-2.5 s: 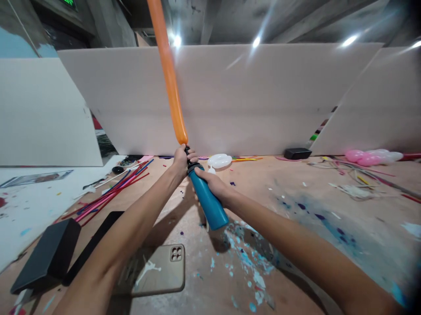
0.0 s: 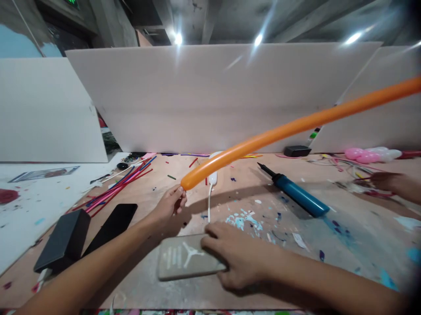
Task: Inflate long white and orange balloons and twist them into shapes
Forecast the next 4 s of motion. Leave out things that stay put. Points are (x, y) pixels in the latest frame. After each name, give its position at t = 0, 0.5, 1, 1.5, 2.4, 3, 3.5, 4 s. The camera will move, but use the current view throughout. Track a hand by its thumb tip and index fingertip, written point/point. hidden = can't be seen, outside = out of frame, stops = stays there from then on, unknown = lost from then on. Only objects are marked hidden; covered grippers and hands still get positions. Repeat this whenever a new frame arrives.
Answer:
long orange balloon: (296, 127) (293, 126) (301, 135) (294, 102) (301, 112) (278, 92) (293, 98) (310, 103)
blue hand pump: (296, 192) (296, 192) (296, 192) (296, 192) (296, 192) (369, 173) (412, 162) (420, 153)
phone in beige case: (193, 256) (290, 241) (311, 280) stops
left hand: (185, 185)/(183, 196) (187, 191)/(185, 202) (191, 193)/(190, 203) (200, 184)/(196, 192) (199, 186)/(196, 192) (192, 181)/(189, 185) (193, 180)/(189, 186) (201, 188)/(198, 194)
right hand: (222, 277)/(208, 255) (261, 213)/(261, 206) (261, 260)/(253, 236) (209, 166)/(210, 174) (224, 154)/(221, 158) unknown

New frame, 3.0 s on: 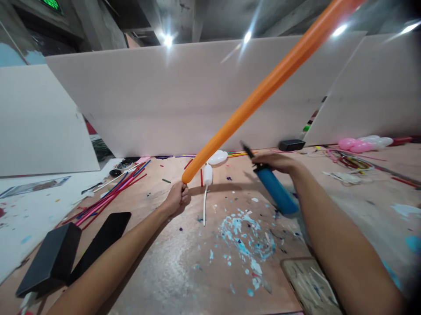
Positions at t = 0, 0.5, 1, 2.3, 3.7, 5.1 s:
long orange balloon: (266, 88) (282, 94) (298, 99) (247, 92) (149, 117) (153, 168)
blue hand pump: (360, 168) (406, 153) (413, 145) hidden hidden hidden
left hand: (187, 185)/(183, 189) (188, 184)/(184, 190) (196, 191)/(194, 198) (200, 190)/(198, 201) (198, 200)/(208, 177) (186, 180)/(194, 174)

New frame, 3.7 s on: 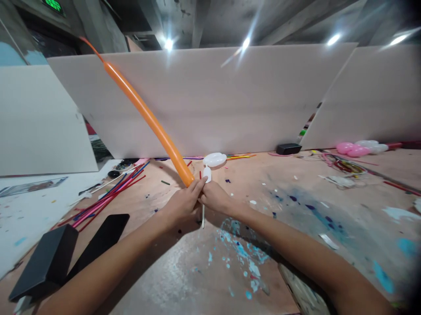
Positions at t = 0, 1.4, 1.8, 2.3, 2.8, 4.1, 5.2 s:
long orange balloon: (150, 119) (153, 169) (147, 171) (170, 162) (179, 163) (199, 164) (194, 167)
left hand: (197, 201)/(207, 179) (186, 182)/(194, 176) (191, 179)/(196, 179) (194, 180)/(207, 171) (201, 196)/(213, 161) (189, 178)/(195, 172) (192, 178)/(196, 175)

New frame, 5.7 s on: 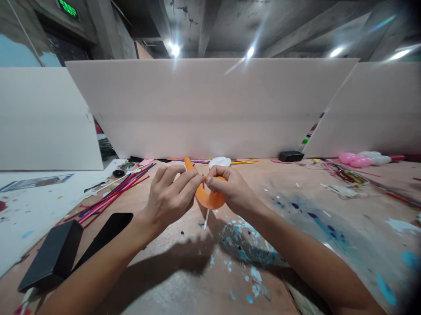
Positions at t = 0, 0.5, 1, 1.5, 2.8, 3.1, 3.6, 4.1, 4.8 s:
long orange balloon: (209, 197) (211, 202) (210, 209) (207, 195) (213, 154) (214, 154) (179, 164) (188, 168) (167, 175)
left hand: (196, 181)/(204, 179) (198, 181)/(204, 181) (201, 189)/(211, 190) (202, 187)/(207, 186) (166, 173)/(162, 167) (159, 170)/(154, 167) (165, 169)/(160, 157) (197, 174)/(191, 164) (192, 174)/(190, 168)
right hand: (206, 182)/(212, 185) (206, 188)/(215, 190) (206, 197)/(214, 198) (203, 187)/(206, 189) (276, 143)/(276, 144) (286, 144)/(287, 146) (237, 163)/(238, 165) (232, 153)/(237, 164) (227, 155)/(230, 166)

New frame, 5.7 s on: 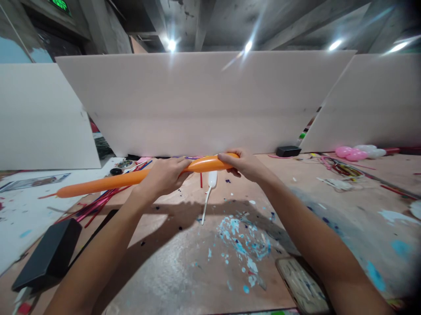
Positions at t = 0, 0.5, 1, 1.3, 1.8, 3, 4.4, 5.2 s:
long orange balloon: (168, 171) (180, 175) (178, 164) (176, 169) (182, 169) (225, 128) (215, 185) (206, 182)
left hand: (190, 171)/(192, 166) (191, 179)/(189, 179) (191, 171)/(190, 161) (191, 176)/(193, 159) (190, 174)/(192, 154) (182, 160)/(206, 168) (201, 190)/(203, 171) (196, 202)/(200, 207)
right hand: (217, 155)/(221, 165) (213, 171)/(208, 163) (210, 165)/(208, 152) (208, 171)/(206, 162) (210, 176)/(213, 164) (197, 200)/(177, 206) (211, 193)/(209, 187) (199, 184)/(193, 179)

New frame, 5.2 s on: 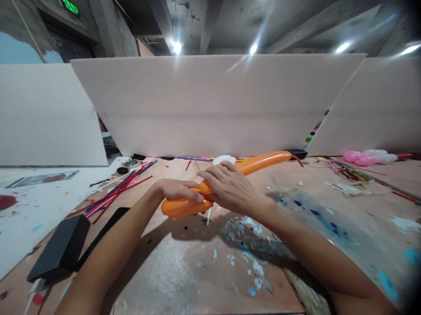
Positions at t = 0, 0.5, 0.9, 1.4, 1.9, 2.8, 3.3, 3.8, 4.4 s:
long orange balloon: (214, 182) (216, 186) (217, 187) (215, 187) (209, 185) (223, 158) (228, 155) (248, 142) (259, 143)
left hand: (204, 202)/(207, 207) (208, 206)/(212, 202) (201, 195)/(203, 179) (205, 203)/(206, 202) (203, 200)/(213, 206) (201, 172)/(214, 182) (201, 180)/(218, 187) (215, 191)/(216, 180) (210, 178)/(205, 166)
right hand: (206, 185)/(200, 179) (212, 197)/(209, 185) (214, 194)/(214, 189) (207, 193)/(208, 188) (212, 193)/(203, 176) (225, 166)/(217, 161) (216, 169)/(214, 169) (219, 160)/(219, 167) (213, 166)/(215, 168)

